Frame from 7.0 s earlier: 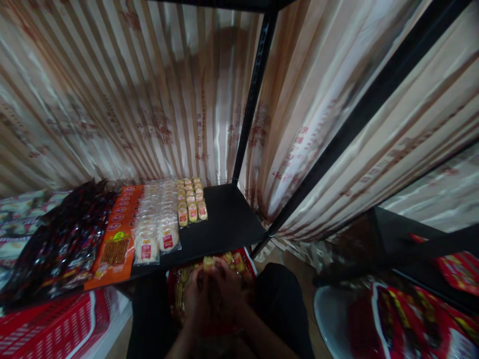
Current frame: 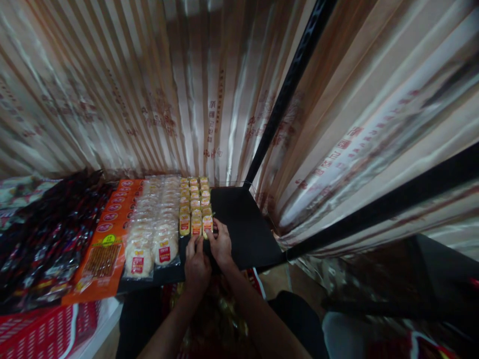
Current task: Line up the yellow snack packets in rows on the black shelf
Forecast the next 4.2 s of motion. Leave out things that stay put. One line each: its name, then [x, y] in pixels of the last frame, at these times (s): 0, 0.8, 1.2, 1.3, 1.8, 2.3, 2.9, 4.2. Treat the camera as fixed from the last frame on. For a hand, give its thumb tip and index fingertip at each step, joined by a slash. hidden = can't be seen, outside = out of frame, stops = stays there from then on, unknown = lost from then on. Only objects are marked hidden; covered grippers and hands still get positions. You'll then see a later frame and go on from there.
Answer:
yellow snack packet: hidden hidden hidden hidden hidden hidden [199, 286] [183, 234]
left hand: [200, 254]/[203, 236] [182, 314]/[187, 304] unknown
right hand: [209, 229]/[212, 219] [198, 301]/[192, 295] unknown

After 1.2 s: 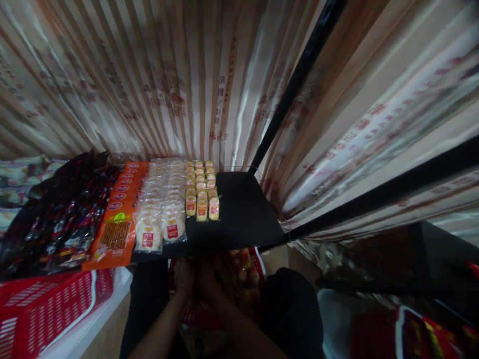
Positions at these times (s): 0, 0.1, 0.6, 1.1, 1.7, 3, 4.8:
yellow snack packet: hidden hidden hidden hidden [207, 257] [191, 213] [190, 216]

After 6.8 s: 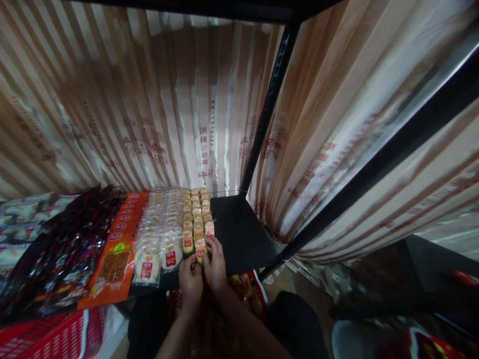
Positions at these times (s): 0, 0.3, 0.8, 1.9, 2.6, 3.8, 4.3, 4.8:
yellow snack packet: hidden hidden hidden hidden hidden [238, 262] [225, 197] [214, 191]
left hand: [196, 265]/[197, 256] [193, 260]/[196, 252] [195, 260]/[198, 249] [223, 332]/[227, 327] [225, 333]/[227, 328] [232, 255]/[231, 251] [227, 207]/[230, 202] [219, 203]/[224, 198]
right hand: [206, 253]/[205, 240] [203, 249]/[203, 239] [204, 250]/[203, 240] [231, 309]/[225, 306] [231, 323]/[219, 318] [237, 269]/[234, 256] [228, 208]/[225, 205] [217, 198]/[216, 196]

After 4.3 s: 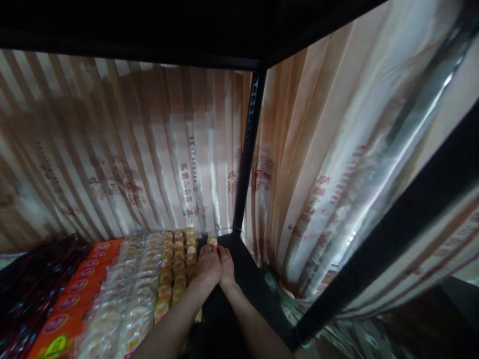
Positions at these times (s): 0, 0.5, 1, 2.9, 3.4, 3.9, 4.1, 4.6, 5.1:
yellow snack packet: [212, 242] [200, 235] stops
yellow snack packet: hidden hidden hidden hidden outside outside outside [225, 280] [216, 244]
left hand: [216, 255]/[219, 246] [206, 247]/[212, 240] [205, 246]/[212, 242] unknown
right hand: [217, 255]/[213, 249] [204, 240]/[203, 237] [205, 240]/[202, 239] unknown

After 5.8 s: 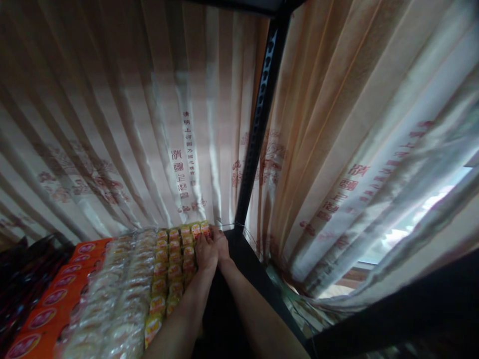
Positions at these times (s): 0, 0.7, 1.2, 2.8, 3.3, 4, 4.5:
yellow snack packet: hidden hidden hidden hidden outside [251, 329] [236, 261]
left hand: [207, 239]/[204, 234] [212, 247]/[214, 241] [233, 280]/[235, 277] outside outside [247, 348]/[245, 325] [237, 269]/[237, 270]

